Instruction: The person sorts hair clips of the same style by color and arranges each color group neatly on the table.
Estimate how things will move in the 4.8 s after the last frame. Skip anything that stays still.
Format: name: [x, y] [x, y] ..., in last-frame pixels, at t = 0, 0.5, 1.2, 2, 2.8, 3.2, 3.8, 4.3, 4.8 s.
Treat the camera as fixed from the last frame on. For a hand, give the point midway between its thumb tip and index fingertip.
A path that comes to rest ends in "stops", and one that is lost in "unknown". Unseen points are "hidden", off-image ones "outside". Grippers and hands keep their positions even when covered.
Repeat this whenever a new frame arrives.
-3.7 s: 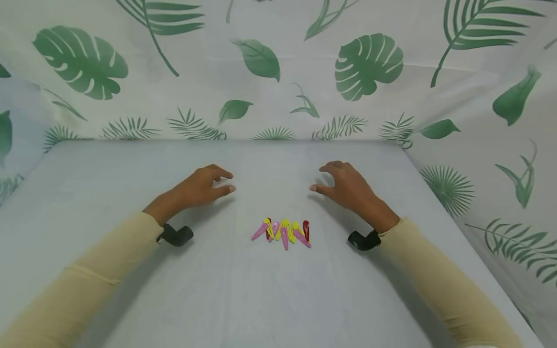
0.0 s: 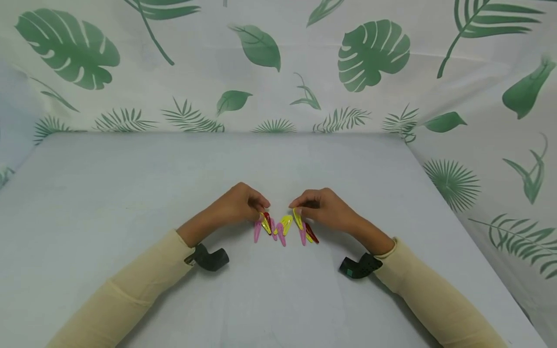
yellow hair clip: [265, 224] [265, 221] [265, 216] [261, 205] [261, 191] [262, 187] [264, 180] [264, 178] [264, 175]
yellow hair clip: [298, 218] [297, 218] [295, 216] [292, 207] [288, 194] [286, 190] [279, 182] [275, 178] [272, 176]
left hand: [274, 213] [276, 213] [276, 206] [277, 194] [277, 182] [277, 179] [276, 172] stops
right hand: [303, 209] [304, 209] [301, 206] [299, 198] [295, 184] [294, 180] [288, 173] [282, 169] [280, 168]

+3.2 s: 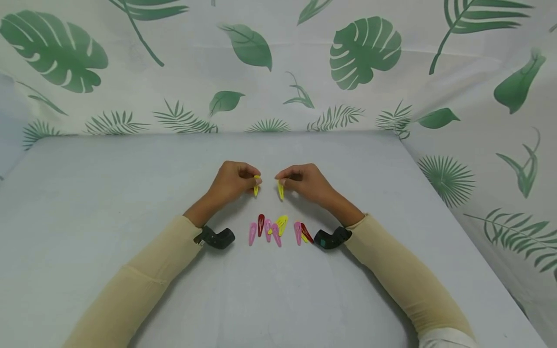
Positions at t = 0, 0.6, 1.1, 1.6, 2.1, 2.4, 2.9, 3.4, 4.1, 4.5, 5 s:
yellow hair clip: [257, 188] [258, 180] [258, 178] stops
yellow hair clip: [281, 190] [274, 182] [270, 178] stops
left hand: [271, 179] [270, 172] [269, 172] [269, 168] [268, 169] [268, 167] [269, 172] stops
right hand: [288, 179] [283, 173] [277, 169] [275, 168] [275, 168] [277, 165] [276, 167] [286, 174] [292, 194] [296, 206] [290, 213]

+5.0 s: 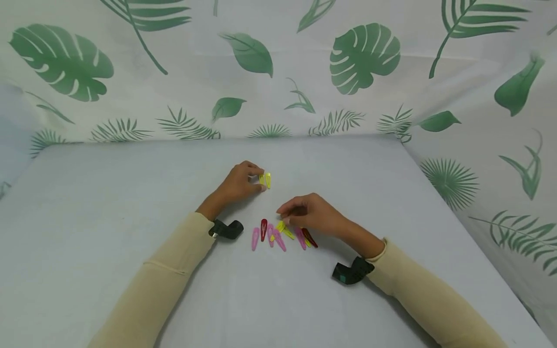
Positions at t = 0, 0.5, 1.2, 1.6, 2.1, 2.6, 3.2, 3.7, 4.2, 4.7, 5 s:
yellow hair clip: [285, 228] [281, 227] [281, 227] [282, 226] [284, 228] [284, 226] [286, 223] [292, 214] [289, 207] [286, 194] [282, 187]
right hand: [292, 218] [289, 223] [290, 224] [290, 217] [291, 217] [292, 217] [293, 213] [295, 206] [294, 201] [294, 186] [290, 179]

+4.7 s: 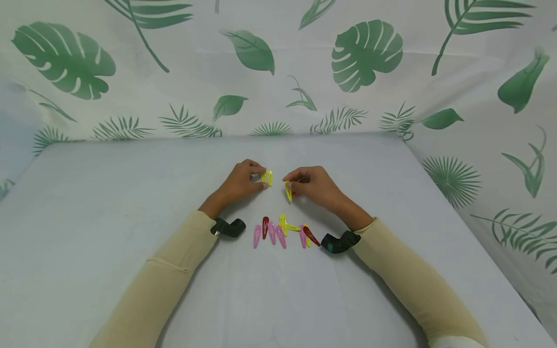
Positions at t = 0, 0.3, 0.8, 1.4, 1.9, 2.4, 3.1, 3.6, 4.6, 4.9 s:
yellow hair clip: [288, 191] [284, 185] [280, 180] stops
right hand: [295, 183] [291, 177] [287, 173] [286, 171] [285, 171] [289, 172] [292, 184] [294, 194] [291, 214] [289, 219]

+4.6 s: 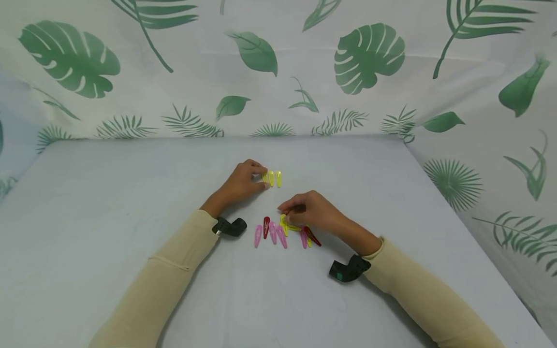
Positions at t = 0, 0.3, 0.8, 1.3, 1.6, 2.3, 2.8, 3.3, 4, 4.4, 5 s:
yellow hair clip: [284, 224] [284, 223] [286, 219] [288, 216] [288, 213] [289, 207] [290, 197] [289, 186] [285, 180] stops
right hand: [292, 214] [290, 219] [292, 214] [292, 209] [291, 204] [296, 200] [299, 189] [298, 178] [294, 173] stops

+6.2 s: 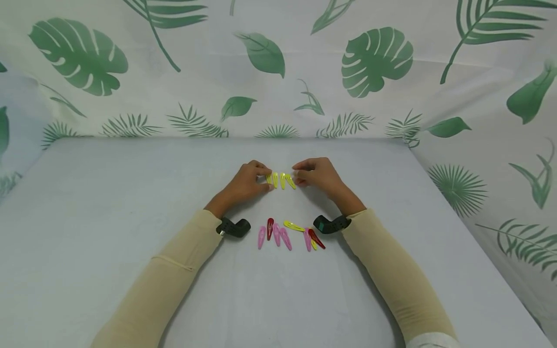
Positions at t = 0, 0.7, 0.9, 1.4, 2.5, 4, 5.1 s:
yellow hair clip: [293, 226] [293, 226] [293, 226] [293, 226] [292, 227] [288, 229] [297, 208]
right hand: [303, 171] [298, 171] [297, 176] [298, 193] [303, 221] [298, 228] [305, 207]

